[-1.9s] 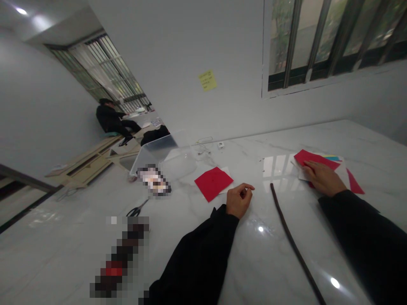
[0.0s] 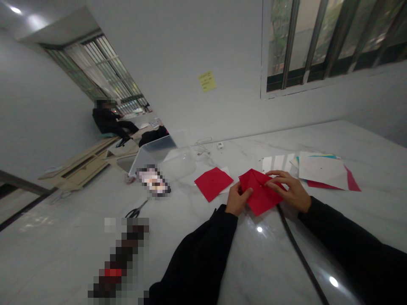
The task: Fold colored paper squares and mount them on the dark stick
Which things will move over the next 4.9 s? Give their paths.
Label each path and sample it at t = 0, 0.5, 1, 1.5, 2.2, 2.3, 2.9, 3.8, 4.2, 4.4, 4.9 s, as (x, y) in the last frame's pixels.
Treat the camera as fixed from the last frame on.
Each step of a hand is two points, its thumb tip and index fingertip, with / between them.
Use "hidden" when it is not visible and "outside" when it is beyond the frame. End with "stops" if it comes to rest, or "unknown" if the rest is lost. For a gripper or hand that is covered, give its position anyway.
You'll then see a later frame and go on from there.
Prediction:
red folded paper square: (260, 191) (264, 200) (267, 185) (266, 191) (263, 194) (262, 194) (270, 179) (262, 188) (261, 189) (260, 188) (258, 193)
left hand: (255, 189)/(252, 184) (259, 194)/(259, 190) (238, 177)/(252, 181) (259, 191)/(259, 185) (260, 190)/(256, 187) (260, 190)/(256, 188) (262, 198)/(262, 185) (258, 191)/(248, 175) stops
right hand: (270, 184)/(266, 186) (268, 190)/(264, 186) (270, 182)/(268, 181) (267, 187)/(264, 183) (264, 188)/(260, 186) (264, 189)/(260, 186) (269, 181)/(268, 179) (265, 187)/(264, 188) (263, 188)/(263, 185) (272, 176)/(265, 177) (264, 190)/(260, 189)

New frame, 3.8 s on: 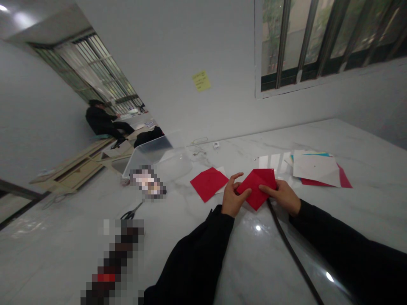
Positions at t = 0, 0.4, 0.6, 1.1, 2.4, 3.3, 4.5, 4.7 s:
red folded paper square: (257, 187) (256, 188) (255, 188) (253, 192) (256, 189) (254, 189) (249, 184) (249, 184)
left hand: (253, 190)/(244, 175) (252, 188)/(243, 177) (251, 188)/(242, 177) (253, 189)/(243, 176) (255, 191)/(254, 186) (255, 190)/(255, 187) (248, 187)/(247, 183) (248, 187)/(248, 183)
right hand: (259, 186)/(259, 187) (258, 187)/(258, 184) (267, 175)/(260, 177) (259, 189)/(255, 189) (259, 188)/(254, 188) (259, 186)/(254, 185) (262, 168)/(262, 169) (262, 168)/(262, 169)

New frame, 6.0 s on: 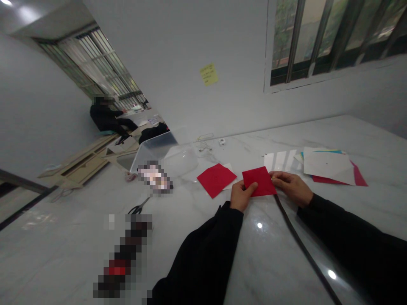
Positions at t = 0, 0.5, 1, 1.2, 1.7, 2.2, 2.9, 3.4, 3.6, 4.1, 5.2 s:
red folded paper square: (259, 181) (261, 185) (260, 183) (260, 182) (261, 183) (262, 185) (264, 185) (265, 186) (265, 186) (290, 162) (286, 181)
long dark stick: (294, 236) (294, 236) (294, 236) (294, 236) (294, 236) (294, 236) (294, 236) (294, 236) (294, 236) (294, 236) (261, 189)
left hand: (259, 183)/(258, 182) (263, 186)/(262, 186) (262, 186)/(261, 185) (262, 185)/(261, 183) (264, 185)/(262, 183) (264, 187)/(264, 184) (265, 187)/(262, 181) (264, 186)/(263, 182) (264, 186)/(263, 183) (260, 181)/(261, 183) (261, 195)/(261, 185)
right hand: (272, 180)/(273, 183) (266, 188)/(267, 190) (267, 187)/(267, 189) (267, 186)/(266, 188) (266, 186)/(265, 188) (264, 188)/(265, 189) (265, 186)/(263, 168) (266, 186)/(265, 169) (266, 186)/(263, 178) (290, 164)/(288, 163) (286, 183)/(281, 182)

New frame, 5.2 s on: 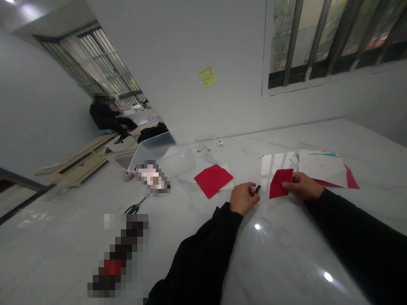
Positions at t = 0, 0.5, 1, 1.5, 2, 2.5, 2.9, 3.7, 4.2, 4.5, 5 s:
red folded paper square: (281, 183) (277, 195) (276, 196) (273, 196) (274, 195) (277, 190) (276, 189) (263, 172) stops
long dark stick: (256, 191) (239, 231) (239, 233) (238, 237) (238, 238) (236, 235) (241, 235) (245, 226) stops
left hand: (256, 196)/(257, 186) (266, 202)/(268, 191) (267, 204)/(269, 192) (266, 204)/(270, 194) (267, 203)/(271, 194) (265, 202)/(268, 195) (265, 205)/(267, 195) (258, 189)/(254, 182) (257, 187)/(253, 183) (257, 187)/(253, 185) (257, 189)/(253, 187)
right hand: (281, 185)/(276, 184) (278, 196)/(276, 195) (275, 197)/(275, 195) (275, 199)/(271, 193) (274, 198)/(270, 195) (279, 192)/(274, 189) (277, 190)/(273, 188) (283, 168)/(287, 156) (284, 168)/(283, 161) (279, 174)/(286, 192) (275, 181)/(287, 197)

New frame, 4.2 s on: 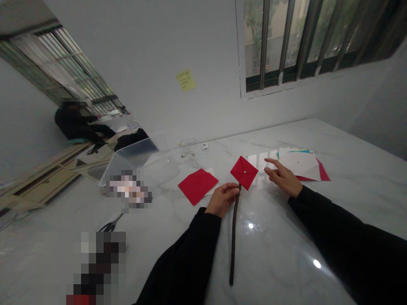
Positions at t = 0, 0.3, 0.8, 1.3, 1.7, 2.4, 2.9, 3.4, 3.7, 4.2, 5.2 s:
long dark stick: (233, 231) (233, 232) (233, 233) (240, 232) (243, 228) (240, 223) (238, 222) (235, 223) (234, 221) (233, 224) (232, 223)
right hand: (265, 169)/(264, 162) (261, 175)/(269, 192) (258, 182)/(270, 197) (244, 212)/(244, 219) (243, 208)/(252, 217) (261, 171)/(258, 167) (257, 179)/(266, 191) (261, 172)/(258, 184) (258, 181)/(268, 195) (260, 175)/(258, 170) (261, 172)/(265, 166)

